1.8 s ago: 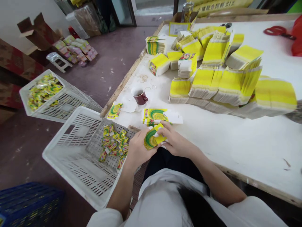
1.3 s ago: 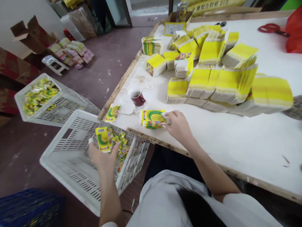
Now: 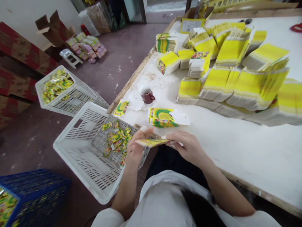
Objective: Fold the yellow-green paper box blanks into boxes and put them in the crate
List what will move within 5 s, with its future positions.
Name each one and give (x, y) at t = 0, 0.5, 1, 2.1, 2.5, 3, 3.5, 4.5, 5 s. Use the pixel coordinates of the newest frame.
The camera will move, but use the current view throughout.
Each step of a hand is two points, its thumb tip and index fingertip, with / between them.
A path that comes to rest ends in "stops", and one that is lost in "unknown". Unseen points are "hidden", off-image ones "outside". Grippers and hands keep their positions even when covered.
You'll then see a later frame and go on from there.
yellow-green paper box blank: (152, 142) (165, 149) (161, 143) (158, 139) (156, 137) (156, 137) hidden hidden hidden
yellow-green paper box blank: (166, 116) (166, 116) (166, 116) (166, 116) (166, 116) (166, 116) (163, 116) (150, 142) (153, 139)
left hand: (139, 143)/(147, 131) (169, 154)/(163, 135) (164, 149)/(156, 129) (162, 148)/(153, 132) (152, 137)/(144, 130) (149, 137)/(143, 131) (125, 136)/(118, 133) (149, 142)/(156, 136) (150, 145)/(154, 133)
right hand: (171, 141)/(164, 142) (168, 142)/(163, 128) (166, 145)/(158, 128) (165, 145)/(162, 141) (164, 143)/(162, 139) (163, 141)/(166, 124) (170, 121)/(170, 117) (159, 149)/(164, 147) (162, 150)/(164, 143)

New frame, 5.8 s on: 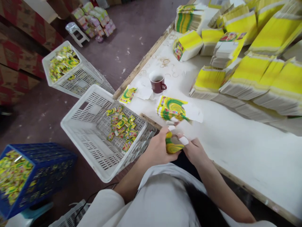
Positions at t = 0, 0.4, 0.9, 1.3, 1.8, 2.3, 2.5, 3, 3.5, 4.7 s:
yellow-green paper box blank: (174, 142) (172, 137) (170, 136) (170, 135) (173, 137) (156, 130) (127, 118) hidden hidden hidden
yellow-green paper box blank: (177, 108) (177, 108) (177, 108) (177, 108) (177, 108) (177, 108) (174, 106) (161, 119) (159, 126) (172, 138)
left hand: (178, 152)/(173, 128) (173, 148)/(171, 129) (168, 146)/(167, 129) (167, 143)/(168, 128) (169, 144)/(170, 128) (156, 136)/(151, 122) (134, 128)/(115, 117) (152, 127)/(160, 118) (153, 128)/(158, 121) (173, 143)/(175, 126)
right hand: (178, 136)/(175, 121) (172, 142)/(167, 124) (178, 142)/(169, 138) (172, 141)/(170, 129) (178, 139)/(178, 123) (177, 128)/(172, 117) (182, 114)/(183, 109) (175, 129)/(177, 126) (168, 136)/(167, 131) (173, 138)/(166, 121)

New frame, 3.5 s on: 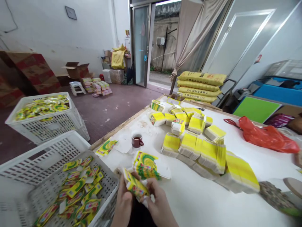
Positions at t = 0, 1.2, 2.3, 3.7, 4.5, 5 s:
yellow-green paper box blank: (136, 185) (147, 203) (146, 202) (144, 191) stops
left hand: (130, 188)/(135, 179) (148, 213)/(151, 187) (144, 219)/(145, 193) (141, 185)/(136, 177) (142, 186)/(138, 177) (139, 190)/(135, 181)
right hand: (143, 201)/(143, 192) (148, 202)/(143, 180) (153, 210)/(146, 207) (154, 205)/(150, 197) (153, 200)/(156, 179) (156, 188)/(155, 171)

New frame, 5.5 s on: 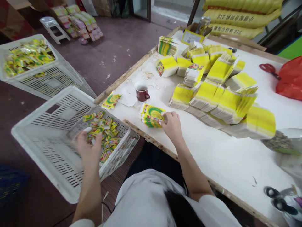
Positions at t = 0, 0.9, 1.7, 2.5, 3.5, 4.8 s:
yellow-green paper box blank: (154, 114) (136, 134) (155, 139) (154, 137) (151, 133) hidden
right hand: (160, 120)/(162, 116) (148, 144)/(148, 139) (160, 139)/(161, 125) (161, 141)/(155, 128) (158, 139)/(156, 132) (160, 119)/(162, 116)

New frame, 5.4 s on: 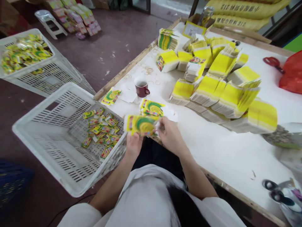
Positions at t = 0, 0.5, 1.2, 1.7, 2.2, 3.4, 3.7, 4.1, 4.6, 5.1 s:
yellow-green paper box blank: (143, 125) (133, 133) (139, 134) (152, 132) (149, 141) (148, 147) (150, 154) (146, 144) (142, 144) (105, 131)
left hand: (136, 131)/(142, 122) (129, 132)/(137, 121) (140, 133)/(150, 128) (142, 133)/(144, 128) (155, 154)/(150, 130) (148, 157)/(145, 143) (149, 164)/(148, 149) (140, 147)/(134, 138) (136, 145)/(132, 135) (103, 138)/(92, 134)
right hand: (157, 129)/(159, 126) (148, 144)/(149, 143) (150, 143)/(153, 139) (153, 138)/(154, 135) (158, 143)/(152, 141) (156, 150)/(148, 143) (156, 157)/(150, 153) (155, 149)/(152, 142) (152, 150)/(150, 142) (161, 118)/(163, 113)

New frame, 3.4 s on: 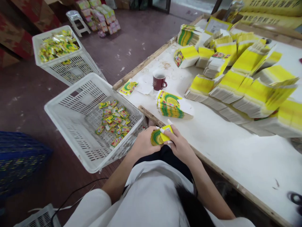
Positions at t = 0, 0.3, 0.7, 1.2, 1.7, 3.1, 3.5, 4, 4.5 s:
yellow-green paper box blank: (162, 136) (163, 142) (161, 132) (157, 131) (123, 116) hidden hidden hidden hidden
yellow-green paper box blank: (172, 102) (172, 102) (172, 102) (172, 102) (171, 101) (158, 132) (163, 138) (166, 144) (163, 138)
left hand: (162, 145)/(160, 131) (161, 152)/(161, 137) (155, 133)/(149, 126) (152, 130)/(147, 123) (121, 121)/(111, 117) (141, 130)/(151, 125) (167, 152)/(164, 131) (167, 154)/(167, 135) (164, 147)/(160, 131)
right hand: (170, 139)/(162, 132) (169, 147)/(163, 142) (168, 138)/(166, 131) (165, 139)/(165, 131) (178, 110)/(180, 105) (173, 135)/(167, 135) (171, 141)/(178, 129) (165, 145)/(165, 128) (171, 142)/(164, 131)

